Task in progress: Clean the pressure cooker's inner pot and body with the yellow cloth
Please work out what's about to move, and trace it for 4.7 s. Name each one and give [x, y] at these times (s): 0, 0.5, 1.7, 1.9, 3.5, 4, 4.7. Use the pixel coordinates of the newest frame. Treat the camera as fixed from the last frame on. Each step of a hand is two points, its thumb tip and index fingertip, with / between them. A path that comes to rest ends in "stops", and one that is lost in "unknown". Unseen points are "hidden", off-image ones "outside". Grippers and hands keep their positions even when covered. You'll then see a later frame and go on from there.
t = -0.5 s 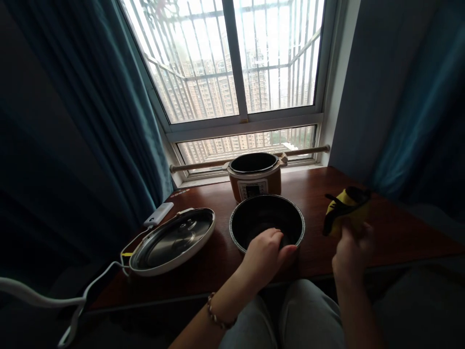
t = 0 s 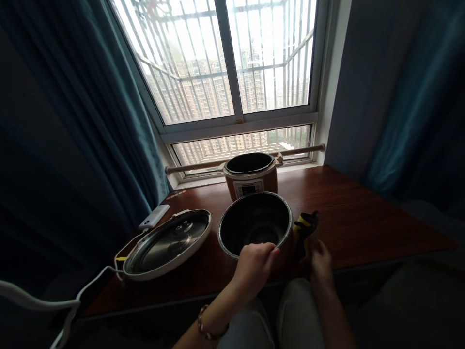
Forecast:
yellow cloth with black trim: [305, 233] [298, 211] [287, 202] [287, 203] [290, 203] [283, 200] [291, 217]
gold inner pot with black interior: [256, 228] [266, 221] [268, 218] [268, 218] [267, 218] [265, 223] [268, 229]
left hand: [277, 249]/[278, 259] [242, 240]/[246, 236] [246, 243]/[246, 241] [247, 241]/[246, 241] [252, 244]/[254, 246] [258, 271]/[264, 263] [255, 275]/[257, 253]
right hand: [309, 238]/[310, 238] [299, 218]/[301, 214] [289, 207]/[291, 204] [289, 207]/[290, 203] [292, 209]/[295, 205] [278, 212]/[278, 201] [288, 236]/[289, 224]

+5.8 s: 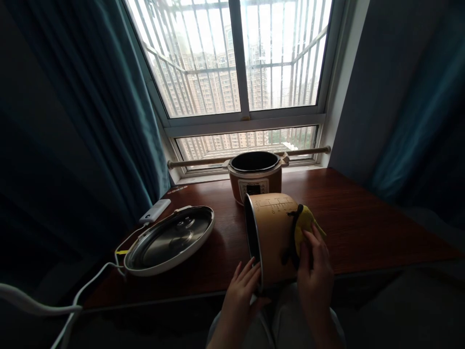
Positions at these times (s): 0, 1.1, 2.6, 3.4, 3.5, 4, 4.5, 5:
yellow cloth with black trim: [304, 228] [298, 222] [300, 225] [297, 217] [292, 218] [306, 219] [290, 218] [276, 192]
gold inner pot with black interior: [275, 239] [277, 239] [277, 240] [274, 245] [272, 245] [275, 246] [265, 243] [269, 238]
left hand: [265, 294]/[267, 270] [254, 289]/[261, 274] [260, 291]/[267, 277] [272, 305]/[275, 288] [273, 304]/[275, 291] [278, 308]/[283, 292] [300, 306]/[305, 291] [269, 291]/[276, 300]
right hand: [305, 246]/[303, 231] [302, 235]/[302, 216] [303, 236]/[300, 218] [294, 228]/[288, 211] [289, 230]/[282, 214] [319, 219]/[316, 217] [293, 233]/[284, 217] [283, 202]/[276, 198]

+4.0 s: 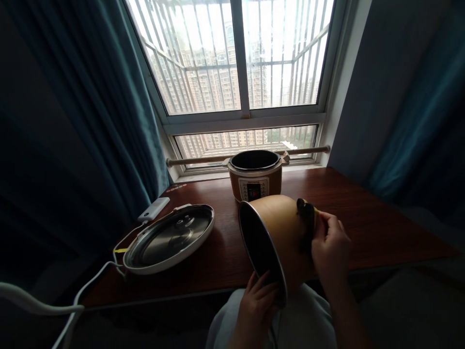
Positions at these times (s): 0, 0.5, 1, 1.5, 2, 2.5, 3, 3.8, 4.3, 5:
yellow cloth with black trim: [308, 217] [293, 216] [279, 190] [279, 191] [283, 191] [283, 191] [298, 179] [268, 216] [275, 236] [314, 245]
gold inner pot with black interior: [276, 244] [266, 241] [270, 237] [274, 232] [280, 231] [280, 230] [278, 226] [281, 221] [278, 217] [277, 219]
left hand: [279, 306]/[283, 290] [301, 303]/[306, 289] [270, 289]/[277, 298] [304, 273]/[306, 281] [308, 264]/[311, 267] [268, 267]/[243, 253] [270, 258]/[253, 241] [274, 258]/[256, 240] [273, 257]/[250, 237] [266, 258]/[262, 247]
right hand: [321, 218]/[317, 215] [295, 231]/[286, 215] [285, 200]/[278, 197] [287, 198]/[283, 200] [291, 195]/[292, 201] [292, 194]/[291, 199] [297, 177]/[292, 167] [265, 226]/[264, 207] [278, 251]/[270, 234] [312, 255]/[311, 250]

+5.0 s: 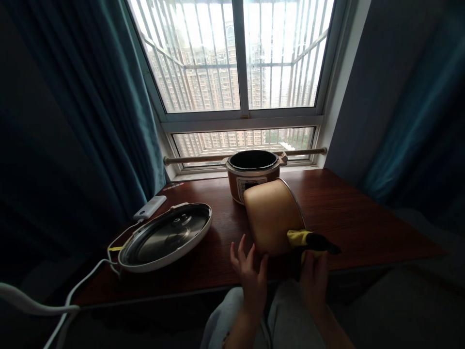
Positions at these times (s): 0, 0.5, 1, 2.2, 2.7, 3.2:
yellow cloth with black trim: [310, 243] [315, 225] [266, 234] [314, 220] [255, 236] [277, 246]
left hand: [263, 255]/[259, 245] [271, 261]/[257, 241] [267, 256]/[255, 239] [271, 261]/[259, 241] unknown
right hand: [308, 252]/[307, 248] [314, 233]/[316, 221] [274, 245]/[264, 232] [313, 221]/[313, 218] [254, 246]/[249, 238] [288, 261]/[287, 251]

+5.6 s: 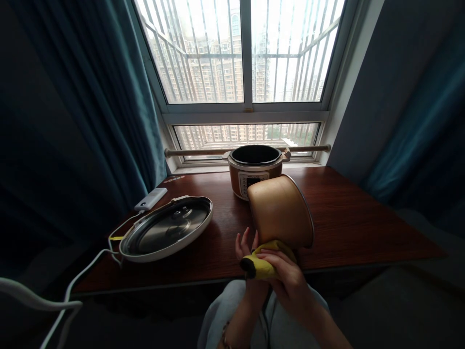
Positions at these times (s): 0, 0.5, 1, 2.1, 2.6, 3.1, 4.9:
yellow cloth with black trim: [264, 262] [313, 239] [293, 254] [317, 220] [262, 245] [311, 264] [280, 247]
left hand: [262, 249]/[260, 235] [272, 254]/[256, 231] [268, 255]/[258, 232] [275, 256]/[250, 236] [271, 254]/[256, 233] [270, 252]/[248, 233] [267, 253]/[256, 234]
right hand: [268, 276]/[260, 260] [311, 252]/[315, 237] [295, 266]/[296, 247] [317, 226]/[318, 220] [262, 264]/[256, 244] [310, 269]/[311, 258] [283, 263]/[275, 249]

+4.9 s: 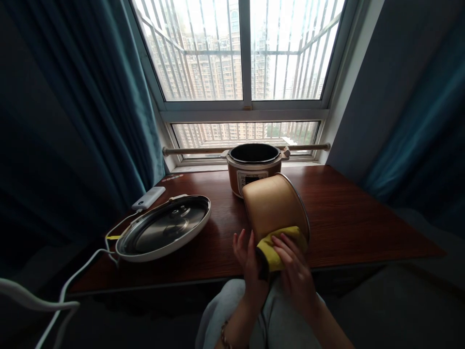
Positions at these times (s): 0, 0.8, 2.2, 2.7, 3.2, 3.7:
yellow cloth with black trim: [278, 247] hidden [363, 256] [312, 231] [289, 249] [259, 288]
gold inner pot with black interior: [276, 213] [277, 213] [276, 213] [273, 216] [253, 228] [243, 247]
left hand: [265, 253]/[254, 234] [262, 255]/[257, 234] [261, 266]/[257, 235] [264, 268]/[257, 238] [221, 270]/[232, 263] [187, 280]/[188, 283]

